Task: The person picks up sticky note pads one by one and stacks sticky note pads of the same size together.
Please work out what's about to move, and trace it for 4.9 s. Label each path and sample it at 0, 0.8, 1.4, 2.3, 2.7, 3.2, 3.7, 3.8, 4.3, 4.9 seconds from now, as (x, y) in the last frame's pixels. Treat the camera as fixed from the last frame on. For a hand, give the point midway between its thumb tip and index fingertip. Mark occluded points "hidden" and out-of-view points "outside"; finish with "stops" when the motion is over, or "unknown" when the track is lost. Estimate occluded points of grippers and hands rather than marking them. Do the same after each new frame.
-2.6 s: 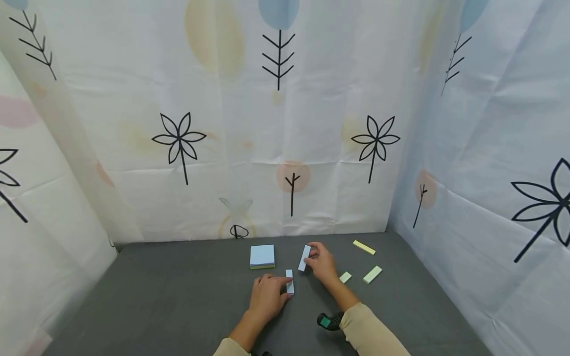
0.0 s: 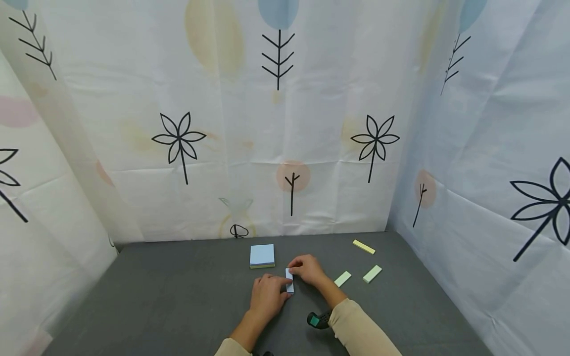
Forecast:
narrow pale green sticky note pad: (342, 280) (342, 280) (341, 280) (340, 281) (339, 279) (327, 271) (323, 268) stops
right hand: (288, 271) (297, 267) (319, 271) (336, 280) (333, 279) (324, 276) (321, 274) (321, 274) (322, 269) (327, 264)

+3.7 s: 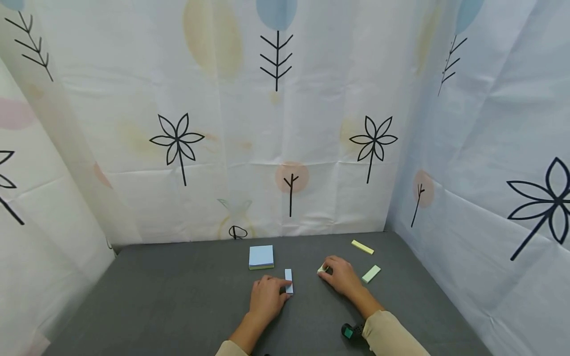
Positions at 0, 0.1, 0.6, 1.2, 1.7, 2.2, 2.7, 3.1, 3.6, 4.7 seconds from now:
narrow pale green sticky note pad: (323, 269) (323, 268) (324, 268) (325, 266) (322, 265) (319, 265) (307, 262) (296, 265) (291, 270) (289, 280)
right hand: (320, 274) (320, 275) (321, 270) (326, 264) (323, 263) (319, 261) (307, 258) (296, 262) (291, 266) (288, 273)

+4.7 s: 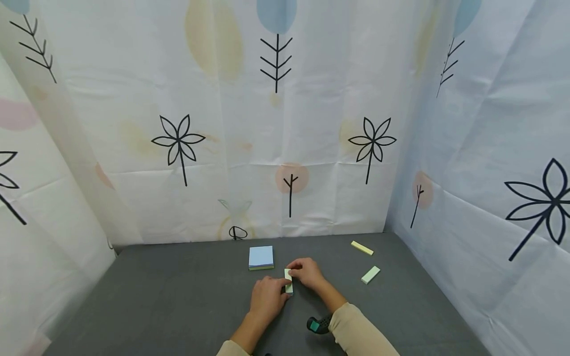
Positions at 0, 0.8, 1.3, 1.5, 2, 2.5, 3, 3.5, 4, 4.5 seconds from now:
right hand: (287, 273) (286, 272) (286, 273) (286, 273) (286, 273) (289, 272) (305, 274) (334, 280) (359, 285) (369, 286)

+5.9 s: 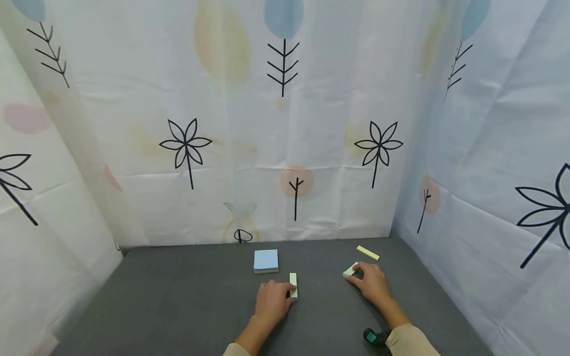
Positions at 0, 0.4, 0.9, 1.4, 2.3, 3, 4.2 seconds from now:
narrow pale green sticky note pad: (351, 270) (348, 270) (348, 269) (347, 269) (343, 268) (325, 264) (296, 270)
right hand: (350, 276) (348, 274) (348, 273) (349, 272) (345, 265) (324, 258) (296, 262)

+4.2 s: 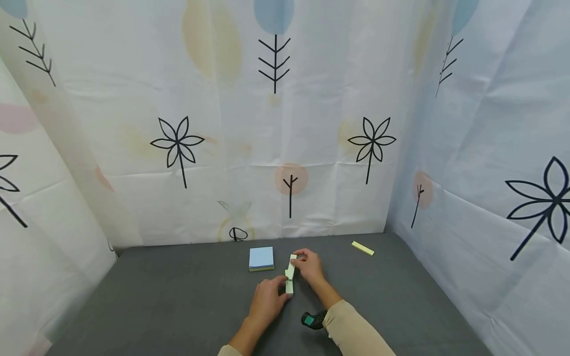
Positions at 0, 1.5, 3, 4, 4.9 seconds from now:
narrow pale green sticky note pad: (291, 267) (289, 280) stops
right hand: (291, 260) (286, 270) (299, 267) (338, 256) (352, 257)

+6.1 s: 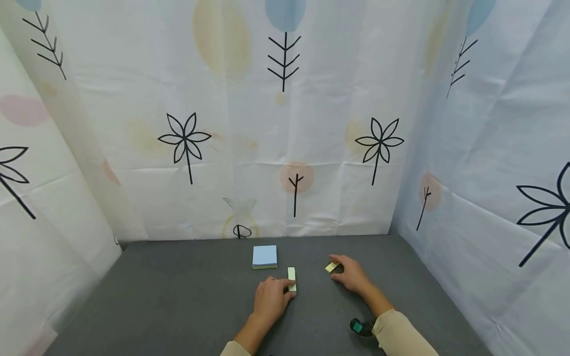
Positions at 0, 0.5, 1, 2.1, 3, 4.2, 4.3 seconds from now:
narrow yellow sticky note pad: (333, 265) (327, 271) (326, 271) (327, 270) (326, 266) (305, 261) (303, 260)
right hand: (330, 268) (323, 274) (322, 272) (324, 267) (325, 265) (304, 256) (302, 255)

